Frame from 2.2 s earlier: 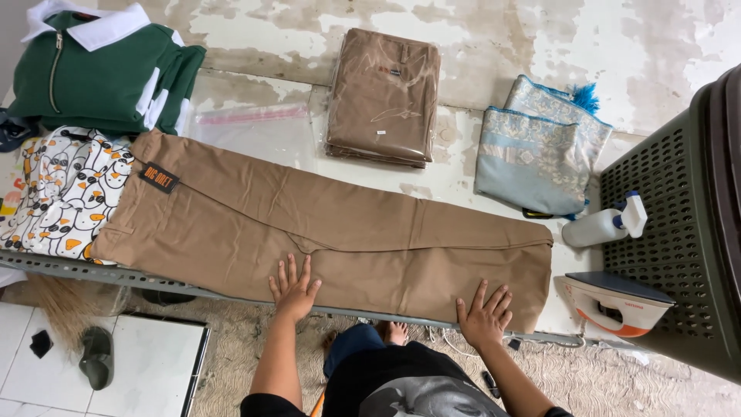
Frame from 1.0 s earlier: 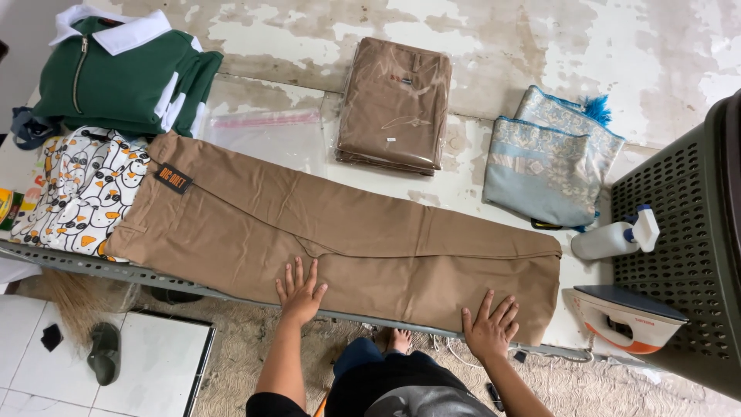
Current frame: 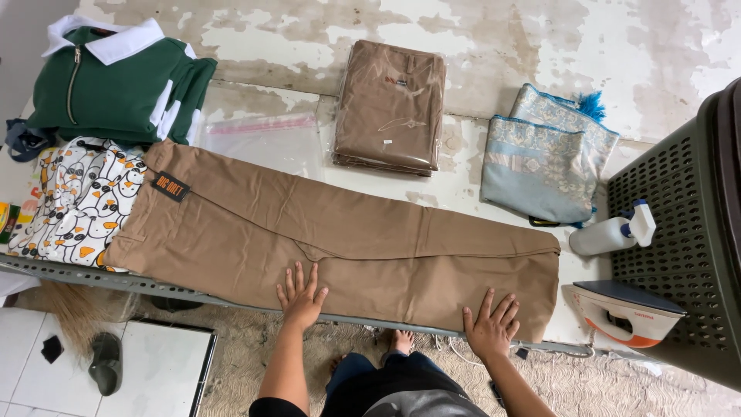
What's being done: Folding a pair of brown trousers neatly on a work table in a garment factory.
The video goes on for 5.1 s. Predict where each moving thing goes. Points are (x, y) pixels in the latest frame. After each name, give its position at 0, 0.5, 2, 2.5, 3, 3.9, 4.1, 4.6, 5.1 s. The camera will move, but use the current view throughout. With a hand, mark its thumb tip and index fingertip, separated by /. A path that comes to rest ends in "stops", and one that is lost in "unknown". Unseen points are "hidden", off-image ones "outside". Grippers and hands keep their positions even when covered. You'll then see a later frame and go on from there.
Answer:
black pen: hidden hidden hidden hidden hidden (275, 234) (293, 174) (277, 151) (277, 151)
right hand: (466, 307)/(493, 289) (466, 307)/(492, 288) (465, 310)/(493, 292) (463, 309)/(493, 291) (462, 317)/(488, 290) (481, 316)/(495, 291) (483, 313)/(498, 293) (477, 309)/(501, 292) (479, 269)/(472, 233)

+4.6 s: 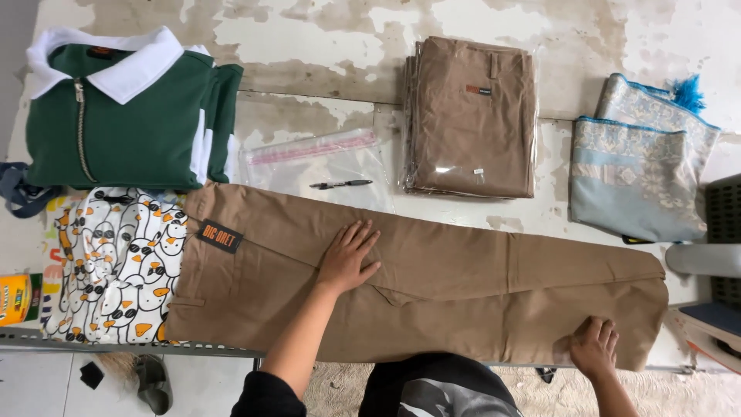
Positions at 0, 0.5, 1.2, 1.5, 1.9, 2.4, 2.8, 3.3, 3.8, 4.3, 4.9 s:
brown trousers: (405, 284) (405, 284) (394, 291) (428, 301) (390, 293) (401, 291) (409, 292) (414, 299) (410, 303) stops
left hand: (379, 262)/(379, 230) (371, 284)/(384, 249) (361, 274)/(366, 240) (358, 274)/(365, 237) (351, 274)/(364, 236) (347, 272)/(365, 238) (345, 261)/(361, 241) (347, 261)/(369, 236) (334, 304)/(362, 279) (336, 308)/(356, 278) (422, 279)/(414, 253)
right hand: (573, 337)/(595, 316) (572, 294)/(563, 255) (624, 329)/(635, 325) (664, 345)/(671, 327) (657, 346)/(647, 351) (659, 344)/(663, 353) (603, 321)/(619, 301) (626, 282)/(643, 254) (621, 328)/(610, 299) (618, 331)/(612, 295) (670, 316)/(659, 291)

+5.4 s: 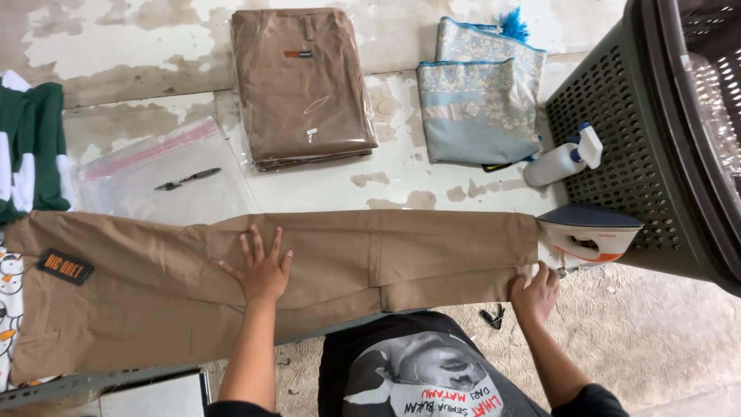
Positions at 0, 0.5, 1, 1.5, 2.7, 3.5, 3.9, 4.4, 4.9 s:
brown trousers: (278, 281) (277, 281) (286, 274) (269, 275) (244, 273) (265, 276) stops
left hand: (288, 252)/(276, 229) (304, 269)/(297, 245) (192, 286)/(167, 288) (69, 235)/(72, 240) (31, 257)/(11, 267) (126, 253)/(109, 234) (129, 238)/(104, 223) (233, 247)/(229, 219) (235, 244)/(227, 218)
right hand: (523, 276)/(541, 262) (521, 273)/(532, 286) (439, 273)/(458, 241) (359, 308)/(369, 248) (340, 278)/(322, 260) (402, 227)/(420, 210) (433, 230)/(462, 214) (365, 252)/(361, 224) (489, 249)/(500, 227)

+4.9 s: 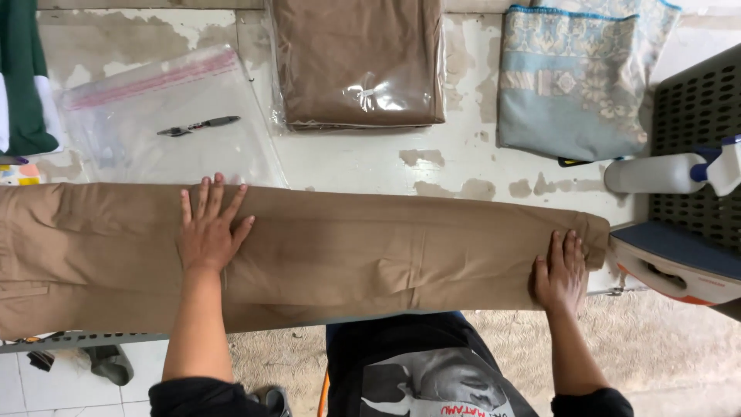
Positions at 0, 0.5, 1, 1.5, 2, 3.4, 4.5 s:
brown trousers: (289, 257) (321, 254) (327, 248) (321, 255) (323, 260) (227, 256) (207, 257)
left hand: (252, 217)/(245, 184) (312, 285)/(296, 253) (288, 294)/(245, 286) (283, 294)/(250, 282) (290, 296)/(248, 283) (238, 248)/(214, 229) (246, 248)/(242, 222)
right hand: (538, 257)/(556, 233) (533, 242)/(556, 213) (558, 282)/(573, 281) (593, 276)/(591, 259) (606, 300)/(609, 268) (366, 265)/(369, 233) (365, 236)/(385, 203)

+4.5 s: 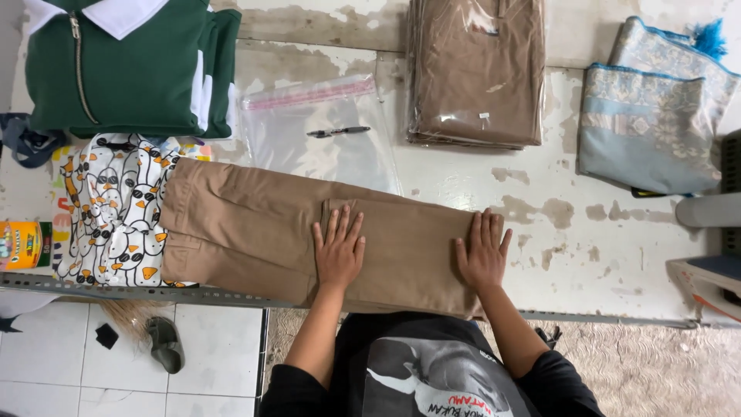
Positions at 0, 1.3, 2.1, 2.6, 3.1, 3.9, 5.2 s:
brown trousers: (324, 241) (330, 243) (332, 243) (336, 244) (339, 242) (344, 241) (517, 255)
left hand: (361, 236)/(360, 213) (367, 234)/(363, 210) (370, 213)/(366, 191) (373, 214)/(367, 191) (372, 210)/(368, 189) (249, 256)/(218, 279) (347, 252)/(300, 232)
right hand: (457, 240)/(477, 213) (488, 301)/(492, 284) (517, 236)/(523, 219) (483, 213)/(486, 219) (474, 234)/(494, 209) (470, 254)/(480, 240) (673, 257)/(683, 248)

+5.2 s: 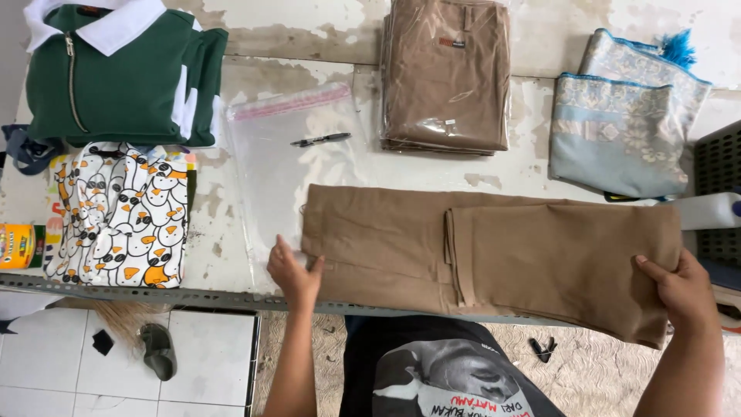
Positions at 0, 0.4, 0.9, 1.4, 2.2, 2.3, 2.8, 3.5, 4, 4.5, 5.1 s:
brown trousers: (486, 257) (478, 257) (414, 251) (409, 250) (411, 252) (409, 255) (425, 239) (456, 234) (457, 237) stops
left hand: (322, 255)/(275, 235) (393, 265)/(384, 236) (359, 244)/(366, 238) (353, 241)/(336, 233) (355, 242)/(333, 224) (353, 247)/(337, 227) (364, 259)/(353, 227) (369, 253)/(359, 247) (396, 270)/(370, 252) (381, 267)/(374, 271) (382, 262)/(367, 253)
right hand: (636, 258)/(647, 250) (603, 256)/(615, 247) (442, 239)/(465, 213) (458, 252)/(472, 230) (471, 267)/(509, 251) (468, 251)/(491, 245) (502, 270)/(505, 251) (520, 285)/(540, 263) (488, 272)/(513, 252) (487, 275)/(512, 252) (397, 199)/(403, 185)

